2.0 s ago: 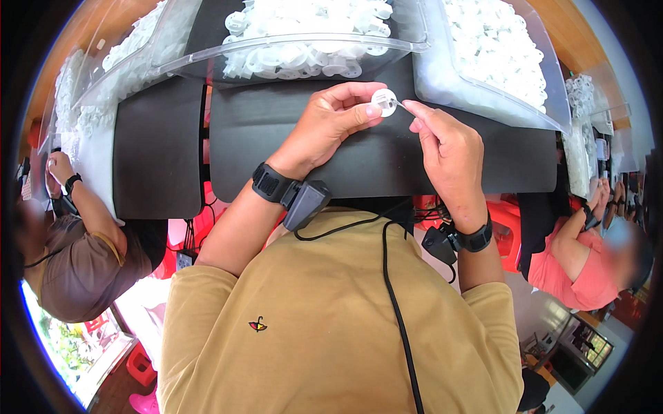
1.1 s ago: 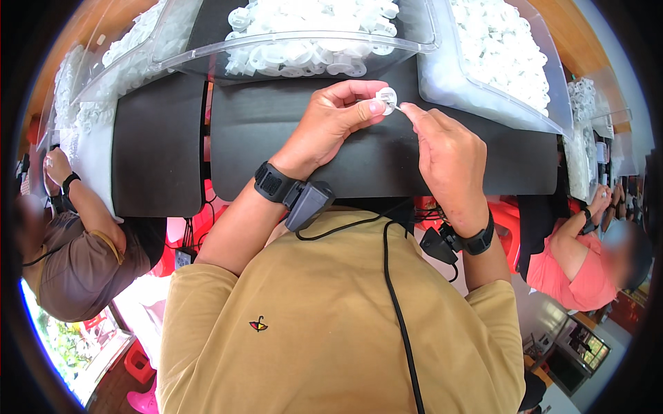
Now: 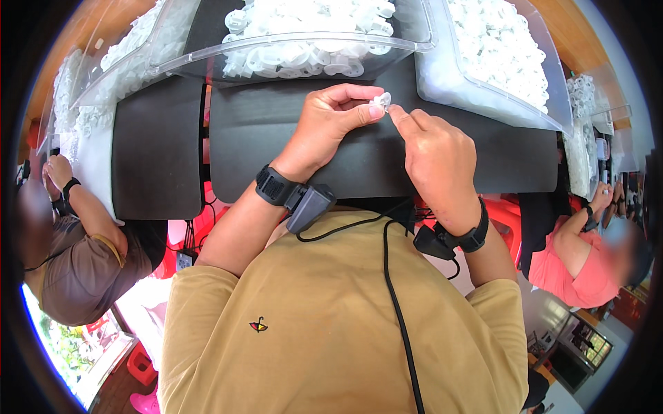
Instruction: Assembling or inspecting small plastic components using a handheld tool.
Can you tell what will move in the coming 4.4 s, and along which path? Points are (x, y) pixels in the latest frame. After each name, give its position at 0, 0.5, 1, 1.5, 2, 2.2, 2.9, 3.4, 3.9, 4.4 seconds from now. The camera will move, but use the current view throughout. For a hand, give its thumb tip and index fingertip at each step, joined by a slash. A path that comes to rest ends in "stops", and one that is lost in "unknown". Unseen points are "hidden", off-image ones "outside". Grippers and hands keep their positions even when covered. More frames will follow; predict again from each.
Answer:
thin metal hand tool: (388, 111) (391, 105) (414, 101) (424, 118) (427, 106) (469, 8) (469, 60) (469, 47) (418, 87) (418, 88)
round white plastic part: (381, 102) (380, 99) (387, 102) (399, 110) (398, 111) outside hidden hidden hidden hidden
round white plastic part: hidden hidden hidden hidden hidden hidden hidden hidden (400, 109) (377, 101)
left hand: (375, 108)/(379, 91) (372, 103)/(377, 86) (377, 102)/(382, 79) (377, 103)/(391, 88) (371, 97)/(390, 83) (371, 98)/(389, 85) (371, 99)/(385, 87) (368, 97)/(383, 87) (372, 105)/(386, 88) (369, 101)/(371, 87)
right hand: (415, 131)/(402, 112) (420, 128)/(405, 107) (421, 117)/(414, 95) (406, 118)/(400, 101) (403, 113)/(400, 97) (448, 9)/outside (454, 62)/(452, 52) (462, 62)/(461, 59) (413, 116)/(417, 113) (386, 111)/(391, 100)

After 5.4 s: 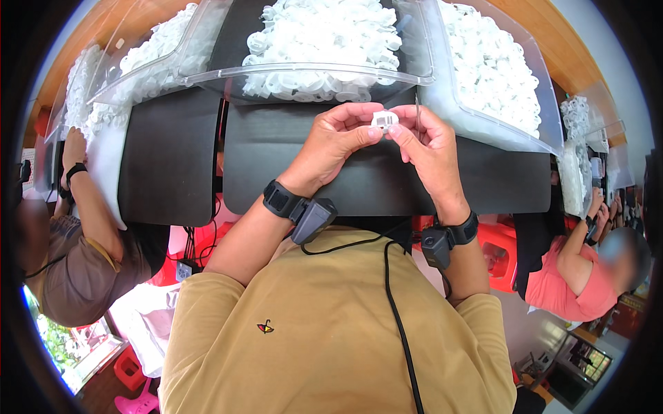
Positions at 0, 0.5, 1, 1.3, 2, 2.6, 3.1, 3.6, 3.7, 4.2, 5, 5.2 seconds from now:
thin metal hand tool: (418, 116) (417, 119) (398, 135) (396, 133) (407, 127) (398, 126) (390, 131) (398, 126) (397, 125) (388, 120) stops
round white plastic part: (384, 122) (381, 119) (377, 115) (378, 116) (380, 118) (383, 120) (383, 130) (381, 116) (380, 115) (375, 112) stops
left hand: (376, 131)/(379, 106) (376, 129)/(377, 109) (375, 127)/(374, 104) (376, 130)/(375, 106) (381, 133)/(380, 109) (382, 135)/(381, 109) (383, 141)/(383, 121) (378, 128)/(378, 106) (377, 128)/(377, 105) (374, 125)/(372, 104) stops
right hand: (391, 127)/(389, 116) (404, 127)/(400, 110) (402, 143)/(394, 122) (400, 141)/(393, 124) (416, 138)/(408, 125) (409, 140)/(401, 125) (414, 145)/(407, 136) (410, 138)/(404, 125) (407, 139)/(401, 125) (405, 139)/(397, 123) (397, 134)/(393, 120) (397, 136)/(391, 119)

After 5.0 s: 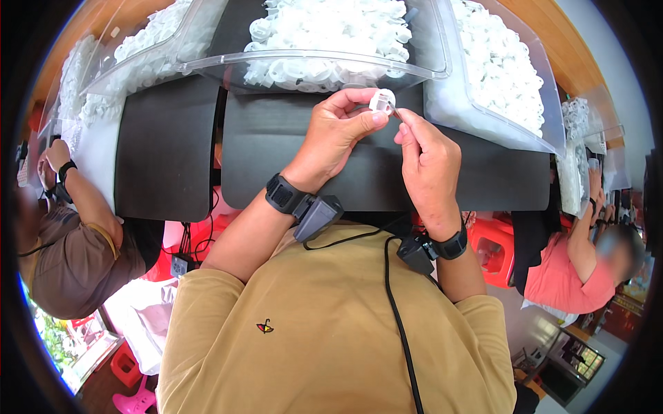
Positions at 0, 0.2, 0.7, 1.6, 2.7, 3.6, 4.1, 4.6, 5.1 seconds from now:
round white plastic part: (382, 101) (380, 101) (380, 101) (384, 107) (389, 111) stops
left hand: (380, 115)/(379, 93) (378, 114)/(376, 94) (380, 114)/(376, 94) (384, 122)/(382, 101) (387, 124)/(387, 101) (387, 132)/(391, 113) (386, 124)/(390, 104) stops
right hand: (405, 128)/(401, 114) (404, 131)/(399, 113) (398, 128)/(392, 117) (412, 137)/(406, 118) (429, 138)/(418, 113) (425, 139)/(423, 131) (426, 142)/(421, 118) (423, 141)/(419, 118) (426, 137)/(424, 128)

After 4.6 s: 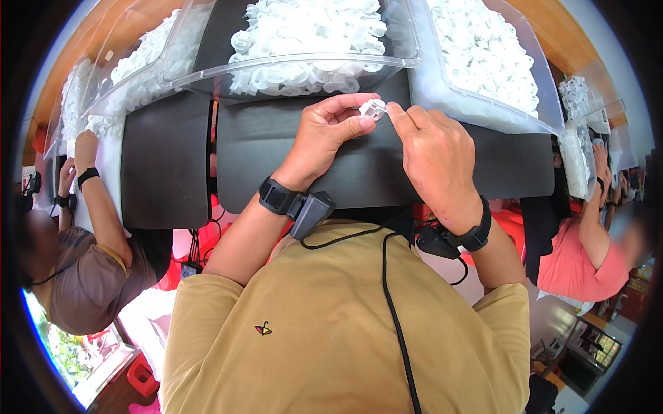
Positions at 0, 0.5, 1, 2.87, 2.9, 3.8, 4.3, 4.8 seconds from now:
thin metal hand tool: (384, 111) (384, 110) (380, 109) (379, 118) (379, 118) (374, 118) (416, 117) (452, 18)
round white plastic part: (373, 110) (371, 110) (370, 107) (368, 105) (368, 105) (366, 111) (373, 109) (399, 7)
right hand: (408, 132)/(402, 109) (410, 128)/(407, 119) (406, 130)/(398, 111) (394, 131)/(389, 118) (394, 131)/(389, 118) (395, 134)/(394, 132) (400, 129)/(405, 102) (423, 16)/outside

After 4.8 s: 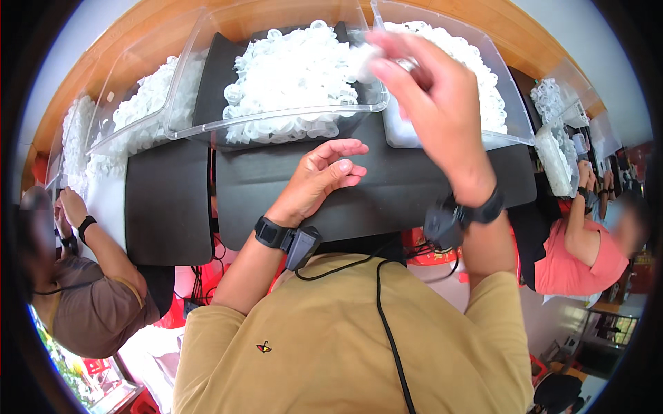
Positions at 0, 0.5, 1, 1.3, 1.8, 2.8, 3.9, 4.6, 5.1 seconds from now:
thin metal hand tool: (406, 64) (434, 88) (470, 77) (399, 148) (387, 151) (365, 157) (364, 153) stops
round white plastic part: hidden hidden (436, 94) (356, 152) (351, 150) stops
left hand: (350, 161)/(358, 144) (349, 158)/(358, 146) (349, 160)/(358, 146) (341, 153)/(352, 137) (345, 157)/(346, 139) stops
right hand: (381, 68)/(379, 45) (437, 95)/(432, 89) (439, 100)/(434, 97) (368, 165)/(365, 159) (358, 155)/(361, 141) (372, 166)/(365, 154) (373, 162)/(365, 149) unknown

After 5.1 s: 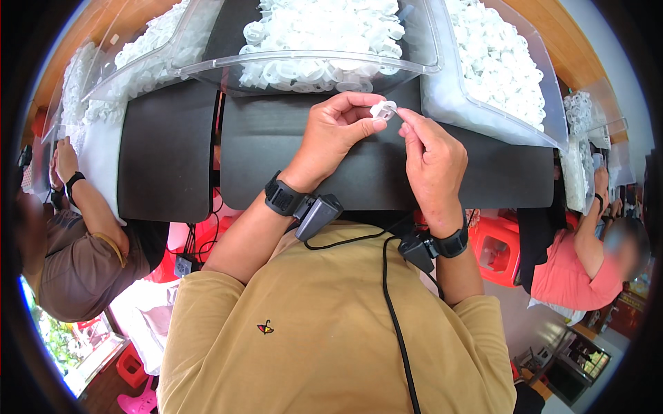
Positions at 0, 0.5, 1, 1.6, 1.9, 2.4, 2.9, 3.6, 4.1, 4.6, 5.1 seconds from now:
thin metal hand tool: (400, 115) (400, 115) (394, 111) (393, 112) (391, 116) (406, 107) (388, 118) (404, 116) (398, 116) (425, 113) (422, 116)
right hand: (412, 125)/(406, 113) (411, 129)/(403, 113) (411, 127)/(402, 115) (413, 129)/(404, 115) (419, 133)/(412, 123) (419, 123)/(411, 112) (399, 131)/(394, 117) (421, 128)/(414, 119) (417, 129)/(410, 121) (429, 128)/(421, 114) (399, 117)/(396, 114)

